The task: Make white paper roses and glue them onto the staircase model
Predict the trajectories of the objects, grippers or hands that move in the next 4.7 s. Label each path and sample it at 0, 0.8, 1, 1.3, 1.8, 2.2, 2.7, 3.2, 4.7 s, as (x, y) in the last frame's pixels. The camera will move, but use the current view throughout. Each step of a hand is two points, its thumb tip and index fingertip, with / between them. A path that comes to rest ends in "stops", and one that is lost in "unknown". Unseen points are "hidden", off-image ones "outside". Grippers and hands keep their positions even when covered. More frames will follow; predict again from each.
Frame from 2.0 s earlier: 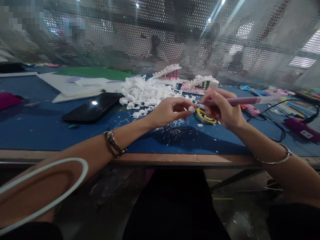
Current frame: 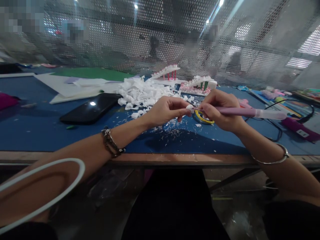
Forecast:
pink pen-shaped craft tool: (242, 112) (241, 115) (240, 118) (242, 116) (243, 113) (247, 112) (244, 119) (238, 124) (241, 109)
left hand: (191, 112)/(193, 112) (193, 112)/(192, 114) (192, 113)/(192, 114) (191, 109)/(194, 111) (192, 109)/(194, 109) (192, 111)/(194, 110) (192, 111)/(190, 110) (193, 110)/(188, 111) (192, 118)/(189, 114)
right hand: (202, 106)/(205, 112) (199, 107)/(201, 114) (198, 108)/(201, 115) (200, 106)/(202, 113) (203, 104)/(204, 111) (204, 104)/(205, 110) (202, 106)/(203, 111) (201, 108)/(201, 112) (208, 101)/(201, 104)

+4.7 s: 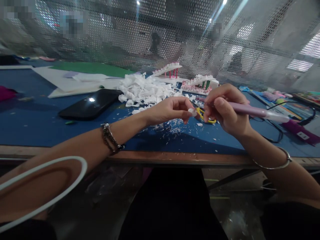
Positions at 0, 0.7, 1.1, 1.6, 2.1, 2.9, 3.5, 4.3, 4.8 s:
pink pen-shaped craft tool: (247, 109) (246, 108) (245, 108) (247, 112) (248, 117) (248, 118) (247, 120) (225, 111) (217, 113)
small white paper rose: (193, 112) (191, 107) (192, 107) (192, 108) (192, 108) (192, 109) (191, 110) (187, 125) (185, 126)
left hand: (195, 118)/(191, 113) (195, 111)/(195, 111) (195, 113)/(193, 110) (195, 113)/(195, 112) (193, 113)/(196, 112) (196, 114)/(192, 114) (197, 116)/(187, 112) (181, 124)/(188, 127) (184, 125)/(185, 125)
right hand: (214, 100)/(205, 103) (211, 100)/(206, 104) (211, 100)/(209, 104) (208, 103)/(213, 109) (205, 107)/(211, 111) (205, 108)/(210, 112) (202, 110)/(208, 113) (195, 116)/(198, 120) (186, 120)/(192, 121)

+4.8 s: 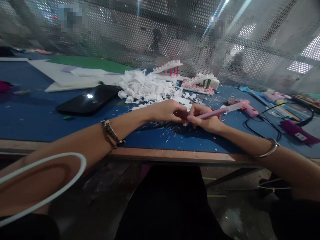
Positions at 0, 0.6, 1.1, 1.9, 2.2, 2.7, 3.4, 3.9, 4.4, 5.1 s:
pink pen-shaped craft tool: (218, 112) (212, 108) (212, 109) (212, 108) (212, 109) (212, 108) (213, 107) (213, 107) (211, 105) (213, 108)

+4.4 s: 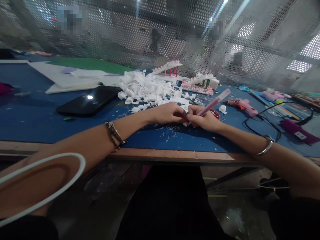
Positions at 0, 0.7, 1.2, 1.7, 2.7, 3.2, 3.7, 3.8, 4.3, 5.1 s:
right hand: (185, 116)/(193, 119) (186, 116)/(193, 119) (185, 116)/(193, 119) (185, 114)/(193, 119) (185, 115)/(192, 120) (187, 114)/(192, 119) (191, 107)/(197, 114) (189, 108)/(196, 116) (188, 111)/(196, 118) (187, 112)/(193, 119)

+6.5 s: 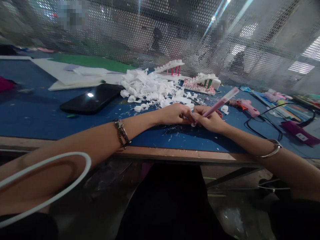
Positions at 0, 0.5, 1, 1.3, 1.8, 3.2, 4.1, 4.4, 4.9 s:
right hand: (191, 114)/(197, 121) (191, 116)/(197, 122) (192, 114)/(198, 121) (190, 117)/(197, 122) (191, 115)/(197, 121) (190, 119)/(198, 123) (190, 119)/(196, 123) stops

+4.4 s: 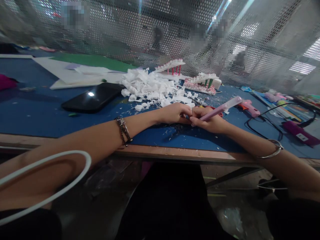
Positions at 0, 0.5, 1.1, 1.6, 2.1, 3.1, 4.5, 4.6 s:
pink pen-shaped craft tool: (218, 110) (215, 111) (218, 111) (218, 109) (216, 107) (221, 108) (202, 90) (206, 89)
small white paper rose: (193, 125) (193, 125) (193, 125) (194, 126) (194, 126) (193, 124) (179, 103) (178, 103)
left hand: (191, 123)/(191, 124) (191, 124)/(190, 125) (191, 124)/(191, 125) (191, 126)/(188, 124) (192, 125)/(187, 124) (192, 127)/(188, 126) (180, 106)/(179, 104) (180, 107)/(179, 104)
right hand: (189, 119)/(198, 123) (189, 121)/(198, 124) (190, 119)/(197, 123) (190, 119)/(198, 124) (191, 119)/(200, 123) (192, 116)/(198, 120) (186, 100)/(192, 104) (189, 96)/(195, 100)

